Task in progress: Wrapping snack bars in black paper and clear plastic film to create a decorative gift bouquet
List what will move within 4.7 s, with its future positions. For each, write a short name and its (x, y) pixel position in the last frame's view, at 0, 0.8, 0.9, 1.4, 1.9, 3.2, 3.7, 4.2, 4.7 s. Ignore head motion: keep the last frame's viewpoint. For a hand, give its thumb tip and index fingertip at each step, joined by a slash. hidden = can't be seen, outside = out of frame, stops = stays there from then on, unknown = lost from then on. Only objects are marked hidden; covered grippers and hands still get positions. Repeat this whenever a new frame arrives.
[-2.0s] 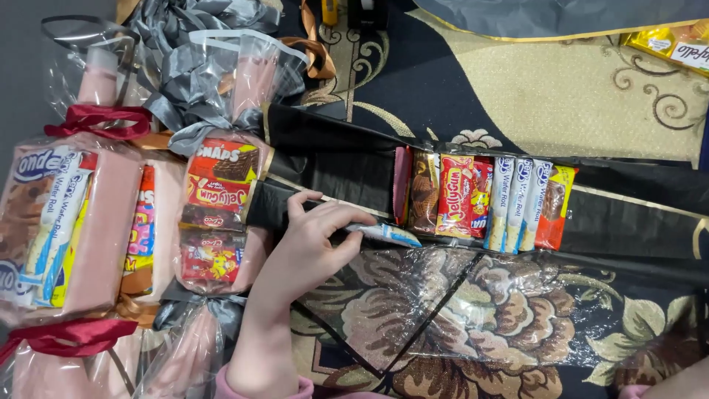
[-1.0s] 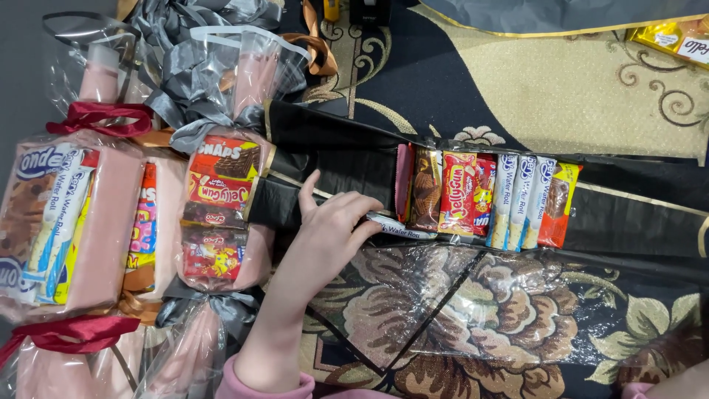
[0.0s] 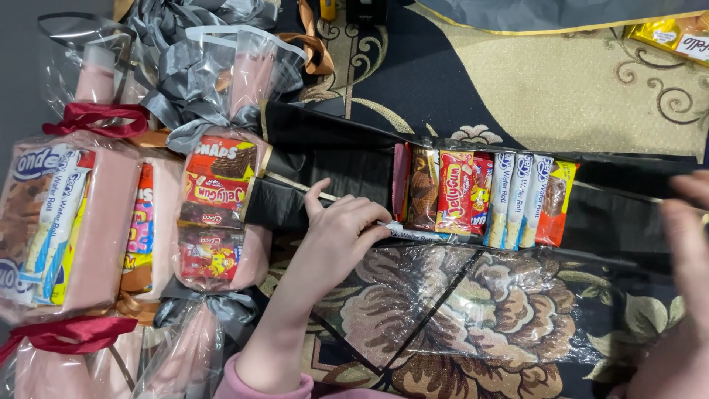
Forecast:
white and blue wafer roll packet: (419, 234) (445, 239) (446, 240) (448, 238) (452, 237) (447, 231) (439, 225) stops
left hand: (388, 229)/(385, 227) (399, 233)/(391, 237) (403, 234)/(390, 238) (411, 254)/(407, 243) (414, 250)/(413, 236) (408, 227)/(413, 224) (391, 224)/(397, 218) (387, 217)/(398, 203) (402, 215)/(411, 215)

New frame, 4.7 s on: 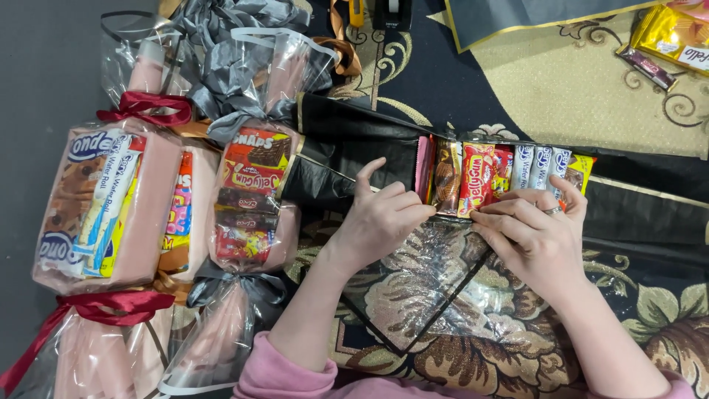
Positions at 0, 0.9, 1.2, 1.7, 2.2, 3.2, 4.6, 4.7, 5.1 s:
black paper bundle of snacks: (502, 181) (503, 183) (502, 183) (508, 188) (510, 186) (515, 184) stops
left hand: (422, 211)/(430, 211) (429, 208)/(426, 211) (426, 211)/(431, 214) (431, 214)/(435, 215) (433, 214)/(434, 215) (435, 207)/(435, 213) (436, 210)/(448, 204) stops
right hand: (480, 226)/(477, 214) (484, 204)/(488, 197) outside outside outside outside (493, 243)/(476, 213) (485, 254)/(467, 223) (467, 254)/(455, 214)

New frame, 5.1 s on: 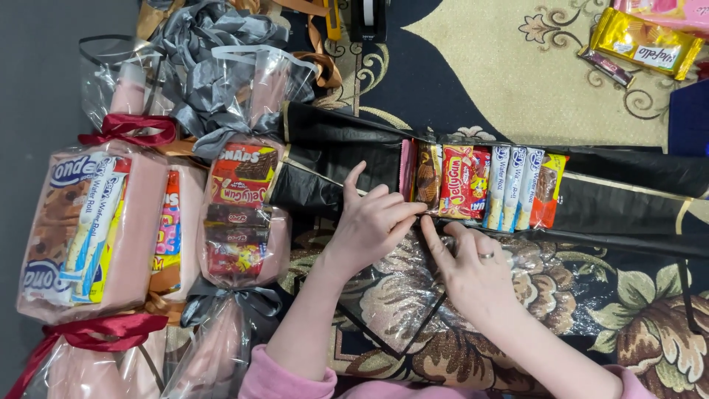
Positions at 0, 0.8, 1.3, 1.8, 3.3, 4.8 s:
left hand: (412, 216)/(422, 208) (472, 217)/(472, 214) (480, 224)/(475, 227) (484, 221)/(489, 216) (482, 219)/(490, 210) (473, 215)/(487, 216)
right hand: (444, 252)/(429, 214) (500, 222)/(496, 220) (494, 223)/(496, 217) (547, 209)/(540, 191) outside (490, 234)/(506, 230)

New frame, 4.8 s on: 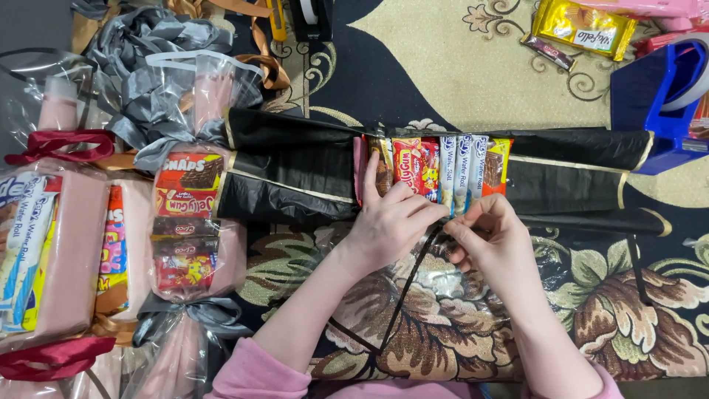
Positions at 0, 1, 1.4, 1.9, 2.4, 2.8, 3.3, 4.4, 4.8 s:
black paper bundle of snacks: (434, 175) (435, 178) (440, 187) (500, 139) (504, 269) (454, 269) (451, 265) (446, 238) (458, 250)
clear plastic film with black border: (449, 283) (449, 283) (449, 283) (451, 266) (458, 137) (422, 98) (479, 180) (461, 239) (474, 238)
left hand: (433, 210)/(445, 210) (397, 268)/(381, 267) (393, 249)/(409, 218) (363, 287)/(391, 251) (312, 160)/(313, 149) (254, 131)/(263, 115) (342, 296)/(358, 274) (404, 283)/(388, 288) (438, 287)/(448, 231)
right hand: (452, 227)/(467, 221) (442, 241)/(443, 168) (451, 251)/(437, 142) (522, 213)/(533, 86) (552, 335)/(517, 209) (493, 317)/(461, 227) outside/(622, 343) (449, 216)/(451, 183) (455, 243)/(461, 167)

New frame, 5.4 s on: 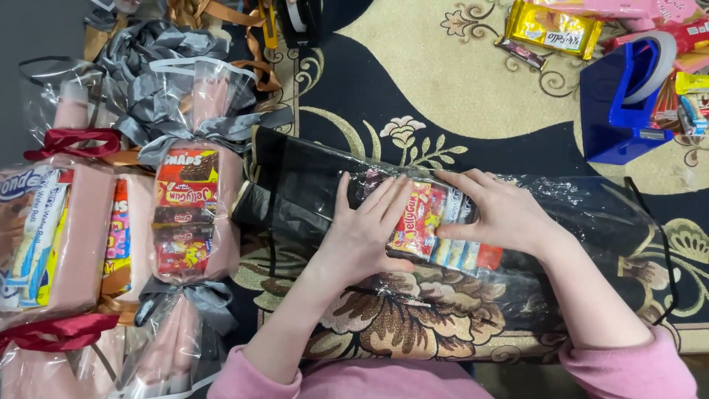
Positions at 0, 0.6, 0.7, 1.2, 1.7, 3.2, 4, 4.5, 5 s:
black paper bundle of snacks: (438, 225) (439, 224) (437, 225) (439, 243) (370, 275) (438, 201) (418, 203) (434, 208) (439, 204)
clear plastic film with black border: (465, 231) (463, 226) (457, 225) (449, 243) (394, 263) (453, 172) (427, 171) (445, 152) (426, 143)
left hand: (411, 271)/(413, 182) (413, 301)/(424, 269) (409, 287)/(419, 258) (346, 258)/(414, 248) (369, 250)/(399, 222) (374, 162)/(388, 155) (280, 159)/(294, 149) (276, 148)/(291, 151) (339, 166)/(351, 123)
right hand: (436, 237)/(445, 176) (449, 189)/(432, 171) (447, 190)/(429, 173) (459, 190)/(437, 201) (448, 314)/(431, 213) (442, 245)/(445, 169) (448, 251)/(426, 174) (449, 248)/(430, 174) (539, 167)/(560, 119)

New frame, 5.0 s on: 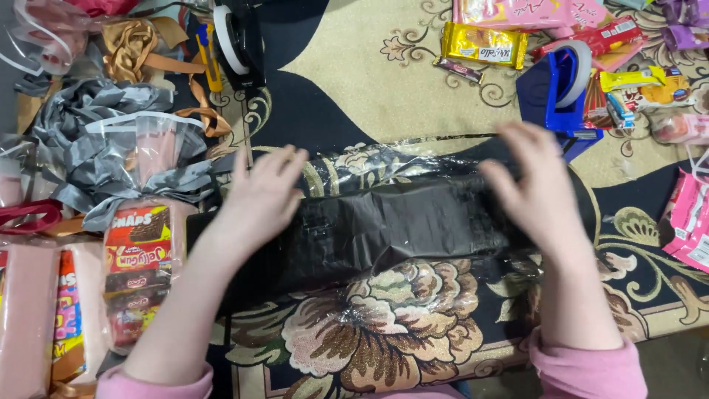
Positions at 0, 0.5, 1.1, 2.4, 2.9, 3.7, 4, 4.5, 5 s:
black paper bundle of snacks: (393, 225) (393, 228) (377, 233) stops
left hand: (292, 199)/(298, 155) (374, 277)/(371, 193) (353, 293)/(333, 211) (439, 195)/(430, 178) (434, 195)/(432, 174) (435, 195)/(435, 175) (435, 196)/(430, 173) stops
right hand: (479, 178)/(491, 131) (560, 134)/(596, 102) (440, 211)/(438, 146) (500, 198)/(498, 156) (539, 190)/(537, 175) (479, 205)/(484, 180) (455, 258)/(460, 229) (462, 256)/(469, 224) (459, 259)/(457, 225)

